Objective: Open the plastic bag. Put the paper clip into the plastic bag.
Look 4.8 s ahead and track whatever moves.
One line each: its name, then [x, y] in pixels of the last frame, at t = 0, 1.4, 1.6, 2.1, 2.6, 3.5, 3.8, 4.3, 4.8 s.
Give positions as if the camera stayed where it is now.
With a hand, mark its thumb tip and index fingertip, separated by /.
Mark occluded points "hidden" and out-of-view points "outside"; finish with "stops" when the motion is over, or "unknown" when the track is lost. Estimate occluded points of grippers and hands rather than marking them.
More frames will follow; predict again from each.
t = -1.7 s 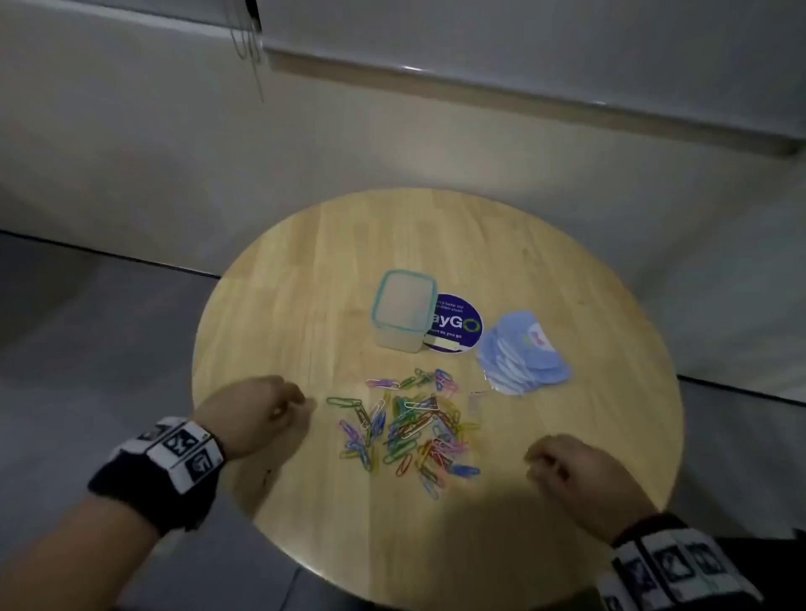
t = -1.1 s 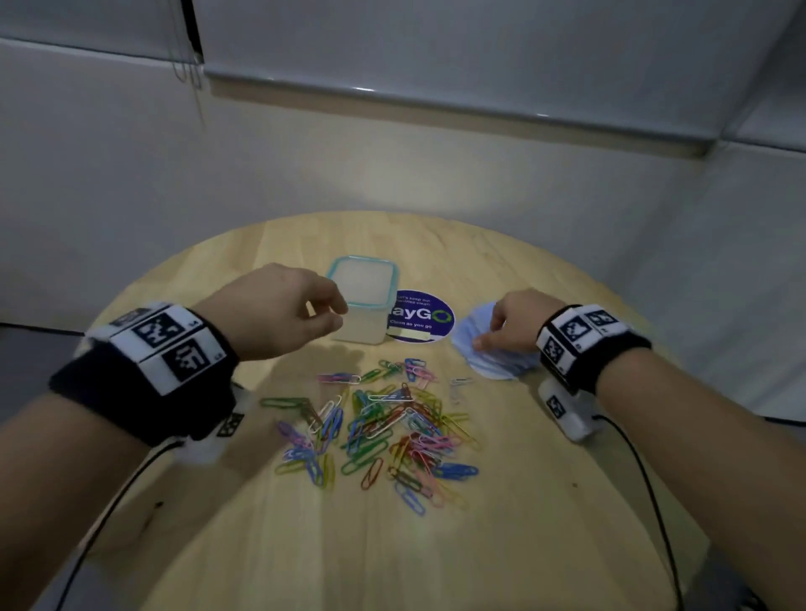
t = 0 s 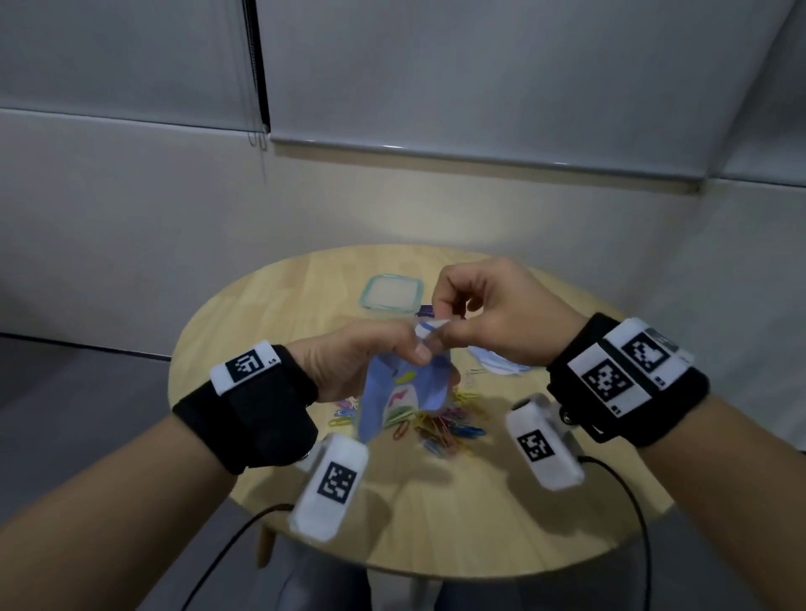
small blue and clear plastic bag: [403, 384] [387, 369] [387, 369] [401, 379] [396, 369] [381, 348] [389, 351] [396, 355] [423, 327]
bunch of red, orange and green paper clips: hidden hidden hidden hidden hidden hidden [438, 393] [457, 348] [430, 273]
left hand: [425, 369]/[452, 368] [402, 360]/[441, 349] [399, 363]/[440, 363] [409, 427]/[441, 348] [411, 393]/[422, 340] [387, 370]/[385, 339] [390, 374]/[399, 336] [407, 377]/[380, 346] [454, 353]/[410, 317]
right hand: [425, 348]/[444, 323] [401, 338]/[407, 335] [408, 343]/[407, 341] [420, 398]/[424, 398] [415, 402]/[387, 337] [440, 371]/[443, 341] [433, 420]/[462, 393] [448, 351]/[455, 338] [420, 299]/[431, 291]

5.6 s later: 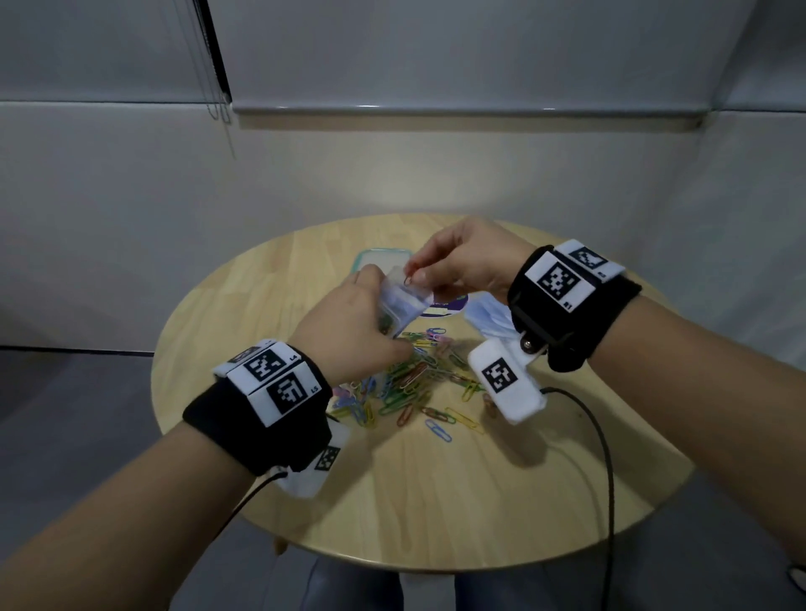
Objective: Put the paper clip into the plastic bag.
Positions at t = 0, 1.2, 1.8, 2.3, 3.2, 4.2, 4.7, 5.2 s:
small blue and clear plastic bag: [399, 309] [376, 319] [414, 293] [424, 293] [397, 302] [375, 318] [388, 317] [409, 297]
bunch of white and green paper clips: hidden [437, 326] [412, 237] [428, 260] hidden hidden hidden hidden
bunch of pale mixed-color paper clips: hidden hidden hidden hidden hidden [433, 381] [450, 317] [410, 251]
left hand: [407, 341]/[384, 299] [399, 352]/[365, 309] [455, 326]/[397, 279] [437, 335]/[408, 277] [435, 343]/[390, 294] [412, 352]/[366, 304] [424, 360]/[377, 308] [457, 338]/[397, 283]
right hand: [415, 280]/[411, 272] [438, 329]/[437, 323] [413, 261]/[419, 242] [434, 248]/[437, 240] [479, 382]/[498, 360] [446, 398]/[423, 376] [457, 334]/[445, 322] [412, 262]/[410, 242]

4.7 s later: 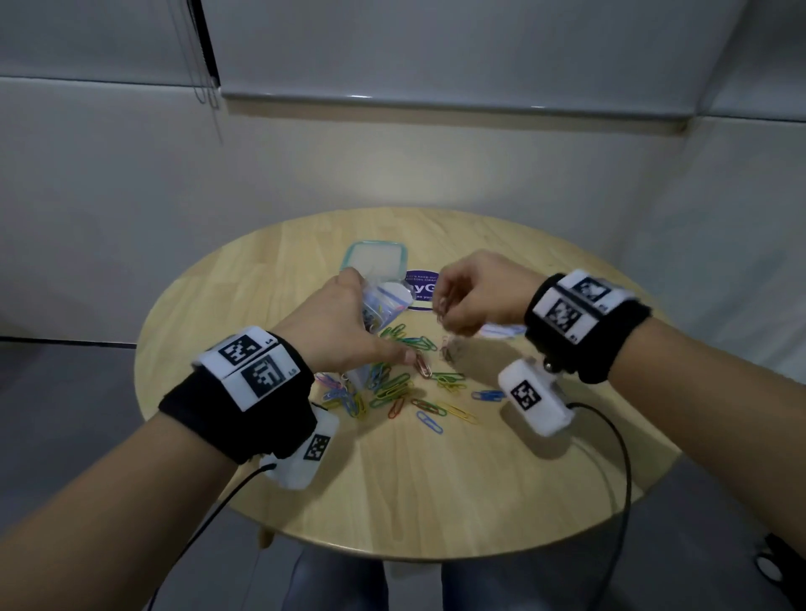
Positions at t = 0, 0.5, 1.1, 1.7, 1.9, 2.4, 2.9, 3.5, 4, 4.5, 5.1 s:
small blue and clear plastic bag: [382, 309] [403, 289] [393, 296] [394, 305] [406, 317] [379, 297] [370, 302] [382, 306] [399, 308] [408, 302] [366, 300]
bunch of pale mixed-color paper clips: [443, 310] [406, 243] [400, 296] hidden hidden hidden hidden hidden hidden hidden hidden
bunch of blue paper clips: [487, 396] [487, 396] [487, 396] [487, 396] [487, 396] [483, 393] [450, 345] [453, 362] [454, 293] hidden hidden
left hand: [416, 352]/[371, 300] [450, 331]/[390, 275] [443, 336]/[390, 267] [441, 348]/[390, 282] [445, 351]/[398, 287] [403, 331]/[375, 274] [393, 338]/[365, 281] [404, 340]/[377, 285] [440, 352]/[391, 288] [447, 341]/[389, 279] [410, 335]/[352, 284]
right hand: [450, 327]/[438, 315] [408, 253]/[406, 233] [408, 289]/[411, 301] [409, 287]/[405, 285] [401, 293]/[389, 301] [489, 401]/[485, 378] [459, 351]/[441, 340] [464, 362]/[447, 350] [458, 303]/[457, 299] [405, 257]/[420, 260] [445, 326]/[431, 321]

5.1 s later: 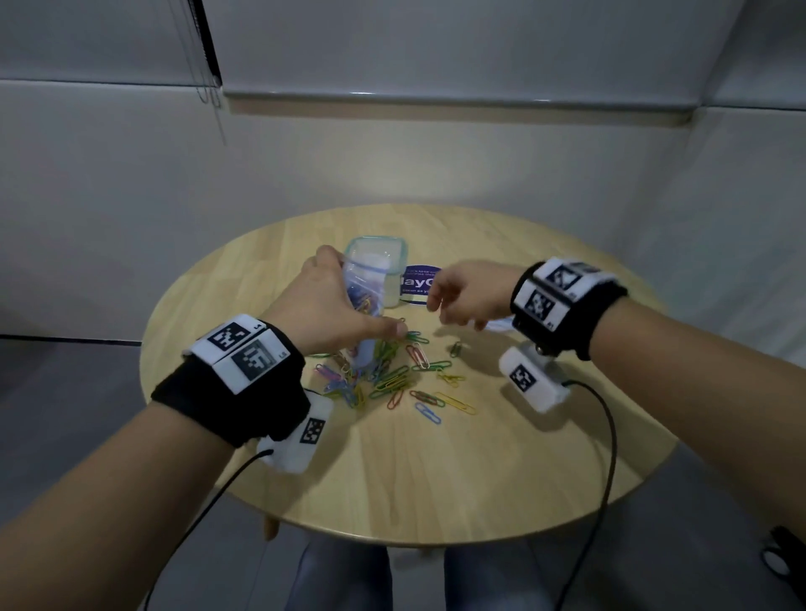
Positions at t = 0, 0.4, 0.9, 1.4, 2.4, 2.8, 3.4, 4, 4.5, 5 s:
small blue and clear plastic bag: [364, 292] [350, 293] [364, 301] [402, 297] [379, 300] [388, 301] [394, 300] [388, 300] [357, 296] [352, 303]
bunch of red and white paper clips: [417, 357] [413, 351] [421, 356] [401, 257] hidden hidden hidden hidden hidden hidden
small bunch of yellow and green paper clips: hidden hidden hidden hidden [429, 373] [414, 235] hidden hidden hidden hidden
bunch of green and blue paper clips: hidden hidden hidden hidden hidden [427, 404] [427, 404] [427, 404] [425, 407] [424, 324]
left hand: [408, 327]/[351, 277] [391, 325]/[339, 274] [404, 340]/[351, 287] [438, 341]/[380, 276] [415, 335]/[365, 281] [426, 339]/[370, 280] [415, 321]/[388, 287] [412, 316]/[371, 273] [381, 325]/[340, 278] [374, 332]/[333, 286]
right hand: [443, 318]/[429, 313] [409, 367]/[407, 333] [429, 359]/[427, 356] [402, 267]/[411, 262] [443, 368]/[435, 368] [420, 249]/[421, 223] [341, 255]/[374, 300] [380, 287]/[380, 290] [404, 399]/[457, 384] [434, 403]/[433, 392]

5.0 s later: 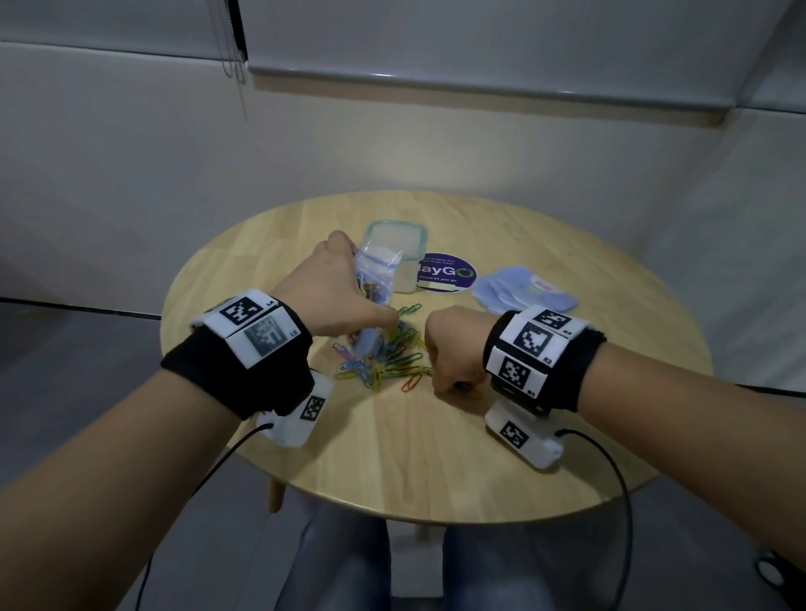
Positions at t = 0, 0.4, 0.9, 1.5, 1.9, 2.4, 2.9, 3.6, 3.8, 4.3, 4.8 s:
small blue and clear plastic bag: [374, 285] [403, 286] [420, 288] [359, 274] [368, 283] [403, 288] [419, 286] [419, 285] [413, 273] [397, 262] [396, 269]
bunch of green and blue paper clips: [447, 308] [452, 236] [420, 261] hidden hidden hidden hidden hidden hidden hidden hidden
bunch of yellow, green and blue paper clips: hidden hidden hidden [399, 344] [404, 341] [449, 233] [423, 254] hidden hidden hidden hidden
left hand: [394, 315]/[356, 266] [432, 325]/[384, 267] [447, 325]/[402, 263] [389, 312]/[340, 258] [395, 323]/[348, 267] [428, 329]/[384, 268] [445, 327]/[399, 264] [445, 315]/[404, 262] [440, 304]/[400, 251] [418, 293]/[380, 239] [412, 299]/[378, 250]
right hand: [449, 388]/[448, 378] [448, 246]/[454, 246] [414, 262]/[419, 267] [410, 366]/[388, 312] [419, 349]/[409, 341] [447, 249]/[454, 245] [422, 261]/[429, 253] [406, 231]/[411, 278] [408, 232]/[421, 244] [388, 210]/[406, 213] [386, 242]/[396, 239]

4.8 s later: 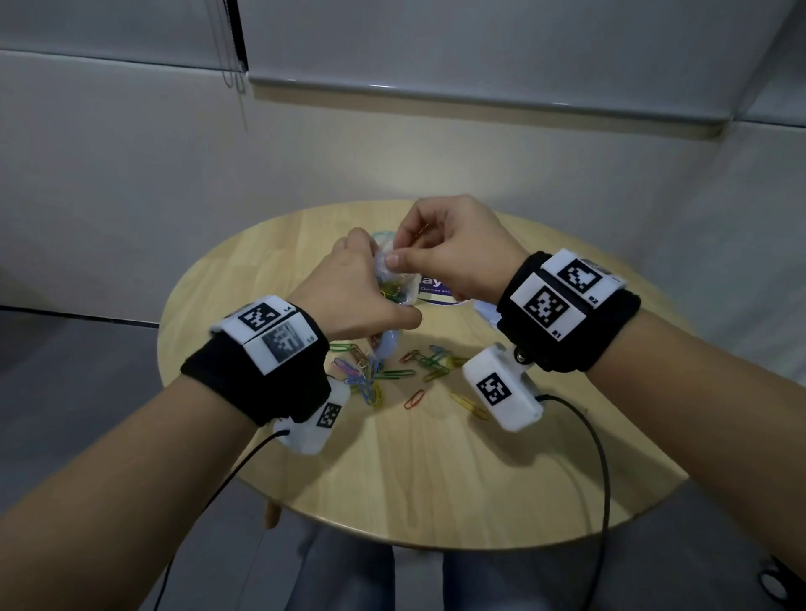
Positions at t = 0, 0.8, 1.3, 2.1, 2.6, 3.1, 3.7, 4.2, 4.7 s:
small blue and clear plastic bag: [398, 285] [349, 297] [370, 298] [409, 294] [394, 293] [393, 285] [331, 291] [351, 299] [398, 296]
bunch of green and red paper clips: [435, 359] [425, 363] [418, 301] hidden hidden [393, 255] hidden hidden hidden
small bunch of red and pink paper clips: hidden hidden hidden hidden [409, 359] [409, 359] [400, 355] [393, 351] [390, 258]
left hand: [415, 315]/[379, 265] [368, 330]/[334, 276] [409, 339]/[351, 275] [454, 323]/[395, 261] [428, 318]/[380, 268] [420, 309]/[377, 260] [353, 323]/[315, 272] [371, 331]/[336, 280] [424, 331]/[383, 264]
right hand: [388, 258]/[399, 255] [422, 391]/[432, 361] [437, 319]/[433, 315] [399, 269]/[402, 252] [403, 251]/[389, 268] [395, 236]/[377, 262] [361, 355]/[372, 327] [397, 359]/[399, 344] [395, 268]/[402, 253]

